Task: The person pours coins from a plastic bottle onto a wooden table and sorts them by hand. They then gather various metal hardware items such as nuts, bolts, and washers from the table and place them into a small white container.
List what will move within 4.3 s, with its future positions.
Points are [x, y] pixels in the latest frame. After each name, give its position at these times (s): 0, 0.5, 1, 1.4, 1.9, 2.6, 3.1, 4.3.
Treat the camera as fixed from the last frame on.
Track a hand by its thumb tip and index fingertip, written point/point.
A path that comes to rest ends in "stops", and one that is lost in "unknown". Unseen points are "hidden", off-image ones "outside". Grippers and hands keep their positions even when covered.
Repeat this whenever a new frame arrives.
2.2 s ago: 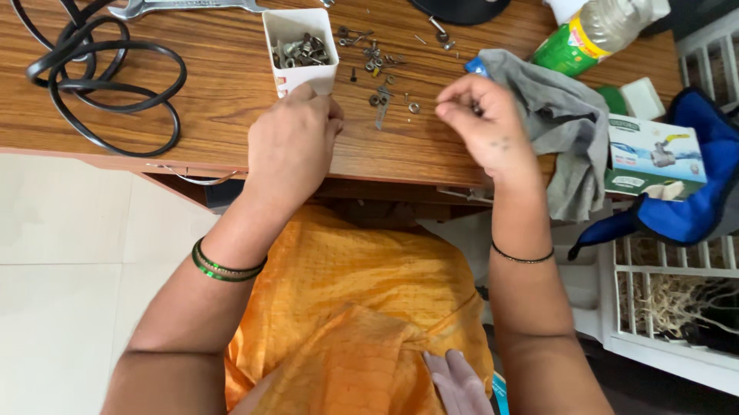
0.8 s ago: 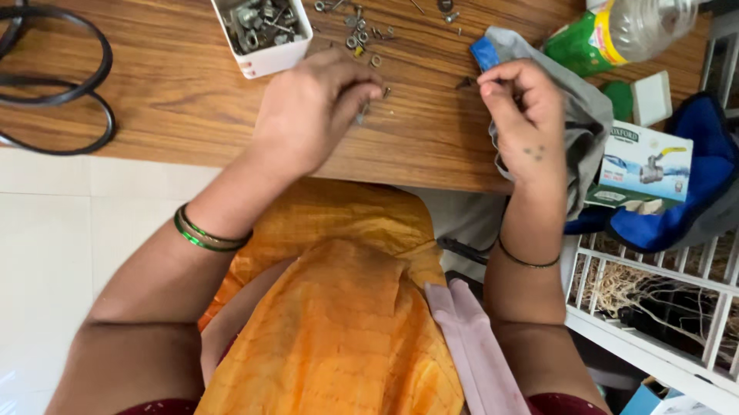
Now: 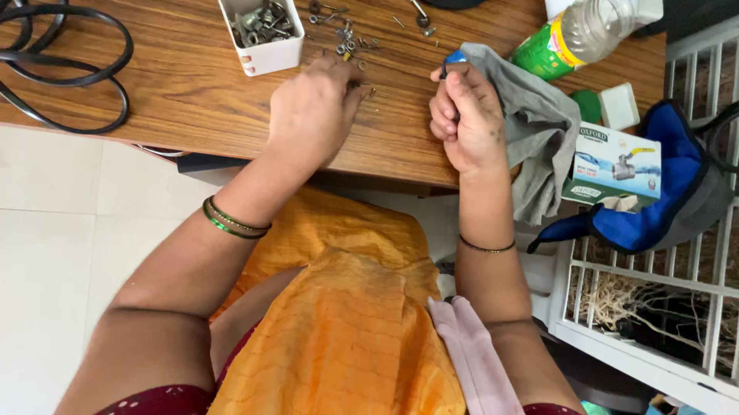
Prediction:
small white plastic container: [263, 30] [263, 30] [263, 30] [263, 30] [263, 30] [263, 30] [231, 16] [237, 1]
small handful of metal nuts and washers: hidden hidden hidden [389, 84] [255, 6] hidden hidden hidden
bunch of mixed screws, bolts and washers: [348, 39] [348, 39] [348, 39] [348, 39] [348, 39] [348, 39] hidden [364, 48]
left hand: [365, 89]/[358, 81] [362, 88]/[355, 80] [342, 52]/[351, 61] [351, 62]/[377, 49] outside [284, 11]/outside [223, 41]/outside [348, 68]/[338, 49]
right hand: [457, 76]/[443, 79] [415, 84]/[432, 85] [375, 99]/[380, 98] [436, 56]/[424, 52] [439, 41]/[424, 25] [339, 25]/outside [322, 61]/[302, 47] [367, 67]/[358, 37]

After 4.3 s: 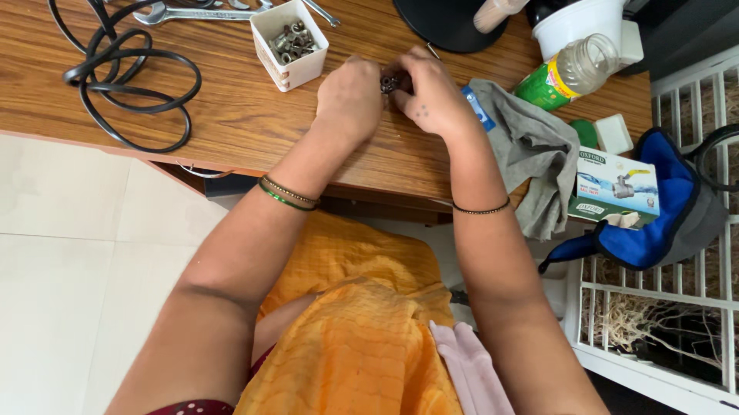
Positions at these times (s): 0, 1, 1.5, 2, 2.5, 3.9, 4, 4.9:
bunch of mixed screws, bolts and washers: [389, 83] [386, 58] [375, 56] [377, 58] [391, 164] [387, 200] stops
left hand: [377, 99]/[368, 83] [376, 35]/[390, 40] [360, 11]/[367, 36] [361, 13]/[366, 39] [382, 146]/[385, 158] [382, 178]/[406, 183] stops
right hand: [396, 97]/[389, 73] [395, 36]/[389, 29] [452, 46]/[440, 35] [406, 81]/[402, 66] [402, 88]/[378, 71] [395, 168]/[379, 156] [420, 164]/[407, 140] [412, 182]/[399, 154]

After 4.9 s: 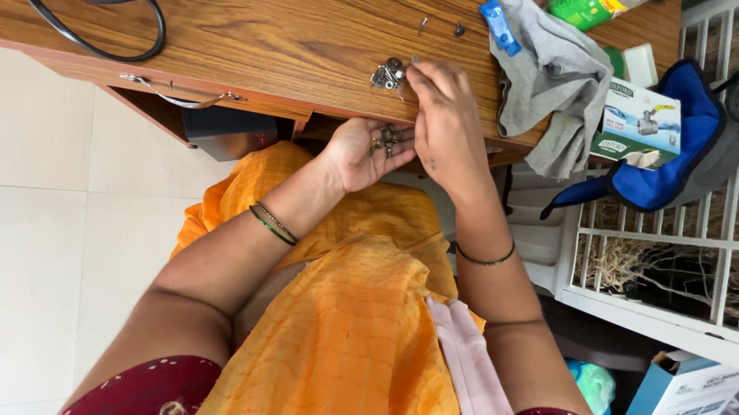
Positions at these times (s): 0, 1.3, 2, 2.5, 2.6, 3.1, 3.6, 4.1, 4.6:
right hand: [426, 105]/[413, 68] [403, 92]/[386, 58] [397, 96]/[380, 74] [399, 81]/[397, 78] [434, 68]/[432, 64] [346, 108]/[351, 62] [387, 151]/[376, 125] [409, 149]/[389, 133] [391, 64]/[416, 29]

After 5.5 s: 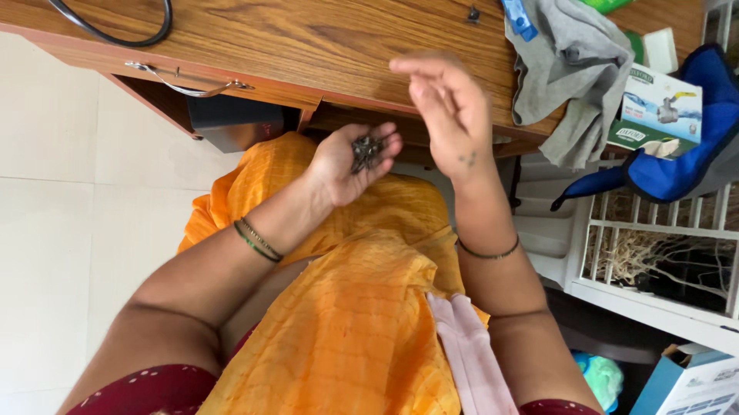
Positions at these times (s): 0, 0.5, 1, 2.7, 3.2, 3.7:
bunch of mixed screws, bolts and washers: [366, 151] outside outside outside outside hidden
left hand: [361, 125]/[390, 126] outside outside outside outside unknown
right hand: [418, 82]/[401, 67] [436, 21]/[428, 18] outside outside outside outside

